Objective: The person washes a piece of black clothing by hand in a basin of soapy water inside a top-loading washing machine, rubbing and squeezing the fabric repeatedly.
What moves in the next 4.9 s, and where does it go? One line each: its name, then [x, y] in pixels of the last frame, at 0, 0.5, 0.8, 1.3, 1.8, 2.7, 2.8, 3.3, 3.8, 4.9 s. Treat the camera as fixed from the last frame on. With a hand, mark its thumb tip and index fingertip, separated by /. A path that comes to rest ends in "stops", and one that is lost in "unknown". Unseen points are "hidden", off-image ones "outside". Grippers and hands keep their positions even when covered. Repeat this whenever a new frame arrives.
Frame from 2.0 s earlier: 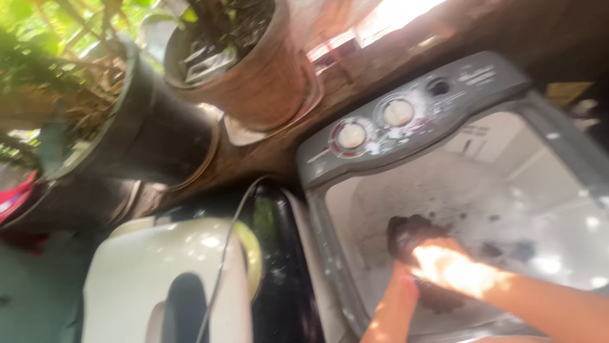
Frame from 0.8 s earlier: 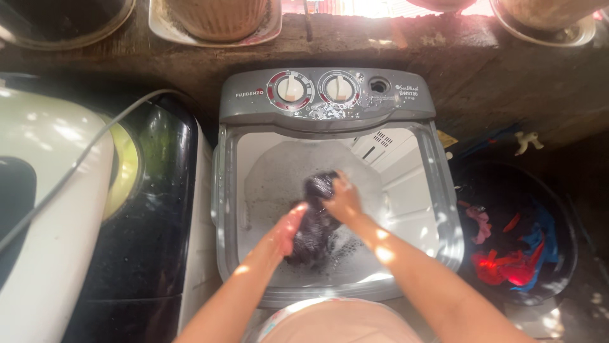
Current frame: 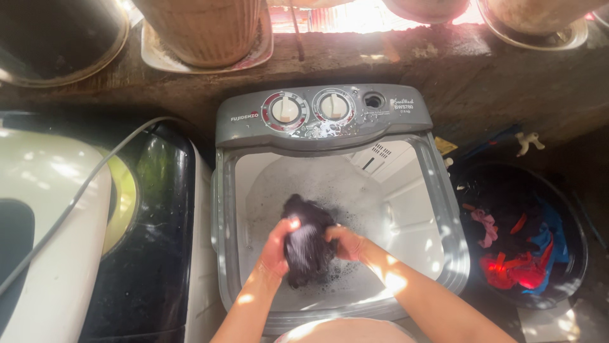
wet black garment: [306, 241] [309, 226] [309, 236] [308, 239] [325, 221] [325, 242] [332, 242] [317, 234] [312, 240] [315, 240]
left hand: [297, 221]/[312, 220] [295, 218]/[314, 223] [295, 216]/[318, 225] [316, 234]/[286, 223] [312, 210]/[310, 203] [265, 197]/[293, 203] [289, 199]/[318, 204] [304, 203]/[315, 205] [312, 238]/[295, 220] [273, 192]/[289, 196]
right hand: [323, 241]/[313, 233] [278, 244]/[300, 218] [292, 212]/[308, 217] [307, 225]/[315, 217] [345, 200]/[331, 166] [346, 220]/[341, 210] [331, 223]/[328, 203] [302, 207]/[311, 210] [316, 206]/[328, 212] [358, 232]/[357, 209]

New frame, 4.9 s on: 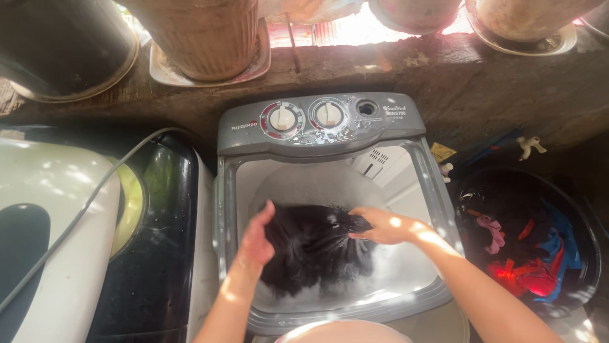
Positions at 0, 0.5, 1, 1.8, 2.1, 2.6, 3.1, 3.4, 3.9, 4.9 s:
wet black garment: [312, 245] [323, 239] [313, 236] [308, 245] [320, 240] [304, 237] [297, 237] [301, 243] [314, 252] [312, 244]
left hand: [271, 200]/[286, 203] [285, 211]/[313, 212] [299, 219]/[319, 222] [313, 229]/[317, 229] [323, 232]/[331, 224] [274, 213]/[285, 212] [305, 231]/[316, 231] [312, 232]/[323, 233] [320, 233]/[308, 215] [275, 211]/[296, 207]
right hand: [354, 236]/[354, 214] [290, 229]/[294, 217] [293, 216]/[305, 227] [317, 251]/[309, 234] [336, 246]/[329, 238] [308, 218]/[296, 216] [289, 215]/[295, 213] [297, 244]/[300, 231] [306, 224]/[301, 201] [337, 231]/[343, 224]

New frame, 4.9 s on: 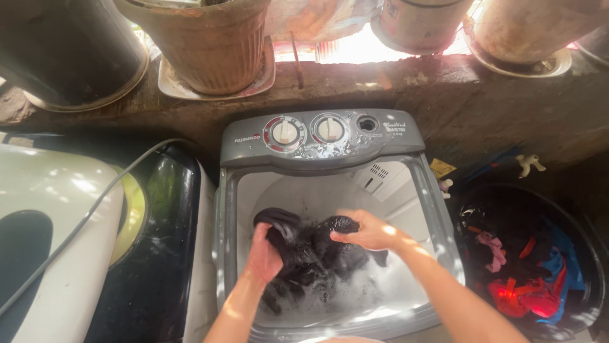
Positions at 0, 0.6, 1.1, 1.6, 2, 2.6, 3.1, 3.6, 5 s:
wet black garment: [309, 250] [312, 250] [317, 250] [312, 251] [322, 243] [308, 230] [306, 236] [309, 261] [327, 245]
left hand: [274, 216]/[295, 213] [310, 242]/[327, 245] [318, 255]/[317, 250] [319, 237]/[319, 227] [326, 209]/[331, 216] [293, 212]/[308, 211] [292, 213]/[306, 211] [313, 249]/[309, 226] [339, 225]/[338, 226]
right hand: [334, 237]/[340, 230] [301, 230]/[303, 220] [321, 226]/[320, 220] [309, 217]/[309, 210] [328, 224]/[320, 203] [276, 244]/[282, 229] [275, 239]/[288, 228] [297, 229]/[307, 227] [334, 189]/[335, 196]

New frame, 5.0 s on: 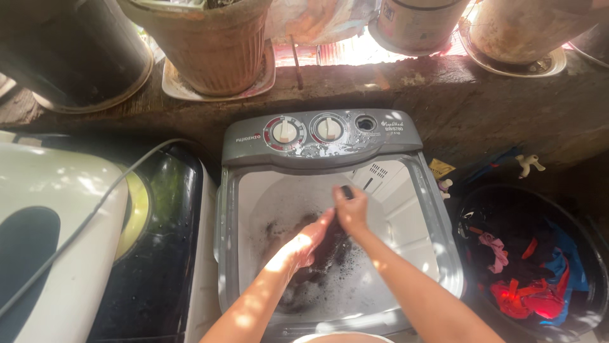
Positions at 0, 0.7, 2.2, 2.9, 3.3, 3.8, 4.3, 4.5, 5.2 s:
wet black garment: [325, 243] [432, 199] [320, 230] [293, 246] [293, 234] [312, 237] [318, 230] [307, 224] [317, 240]
left hand: [337, 223]/[337, 224] [312, 282]/[309, 265] [303, 217]/[306, 208] [306, 221]/[313, 221] [297, 225]/[312, 228] [313, 207]/[312, 210] [282, 206]/[286, 194] [313, 207]/[318, 200] [317, 225]/[315, 226]
right hand: [334, 186]/[334, 194] outside [358, 198]/[358, 186] [284, 245]/[289, 230] [291, 224]/[296, 214] [314, 259]/[309, 236] [326, 217]/[324, 199] [296, 229]/[300, 216] [321, 206]/[328, 207]

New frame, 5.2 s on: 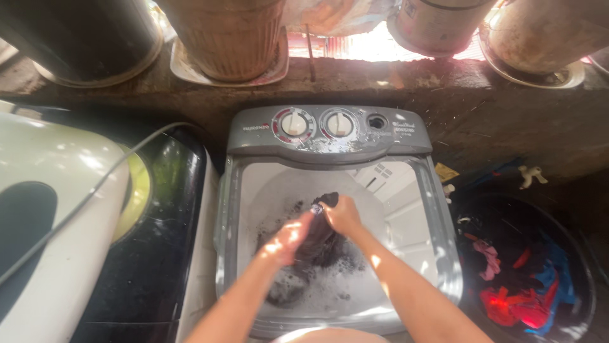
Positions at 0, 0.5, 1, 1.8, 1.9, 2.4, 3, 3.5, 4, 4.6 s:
wet black garment: [317, 238] [329, 237] [300, 232] [296, 228] [290, 238] [315, 246] [305, 245] [306, 250] [314, 246] [303, 246]
left hand: [319, 223]/[316, 224] [330, 257]/[337, 243] [262, 205]/[277, 202] [301, 227]/[309, 229] [300, 226]/[304, 226] [313, 247]/[302, 212] [281, 212]/[302, 209] [294, 227]/[311, 229] [310, 236]/[311, 222] [295, 213]/[313, 217]
right hand: [323, 204]/[330, 206] [329, 236]/[328, 229] [345, 225]/[344, 217] [296, 240]/[294, 226] [288, 251]/[285, 238] [324, 225]/[314, 213] [315, 240]/[309, 206] [300, 231]/[305, 214] [323, 224]/[326, 211] [335, 228]/[325, 216]

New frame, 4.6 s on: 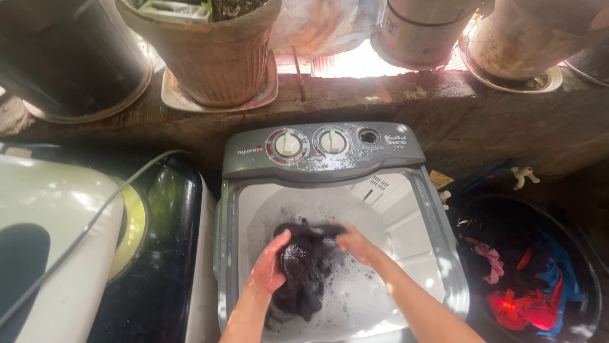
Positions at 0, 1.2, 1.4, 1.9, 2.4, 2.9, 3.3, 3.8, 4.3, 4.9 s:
wet black garment: [303, 265] [304, 262] [295, 263] [317, 252] [312, 266] [322, 251] [351, 233] [335, 256] [312, 260] [319, 255]
left hand: [292, 233]/[310, 235] [284, 235]/[309, 241] [262, 228]/[286, 228] [287, 230]/[311, 234] [298, 237]/[312, 242] [332, 269]/[316, 222] [322, 261]/[333, 236] [310, 277]/[316, 245] [309, 247]/[307, 235] [320, 254]/[326, 241]
right hand: [333, 243]/[322, 231] [294, 223]/[293, 224] [317, 280]/[323, 252] [316, 237]/[317, 223] [315, 232]/[322, 244] [315, 208]/[315, 221] [379, 171]/[367, 170] [350, 235]/[350, 228] [303, 236]/[300, 233] [350, 255]/[344, 251]

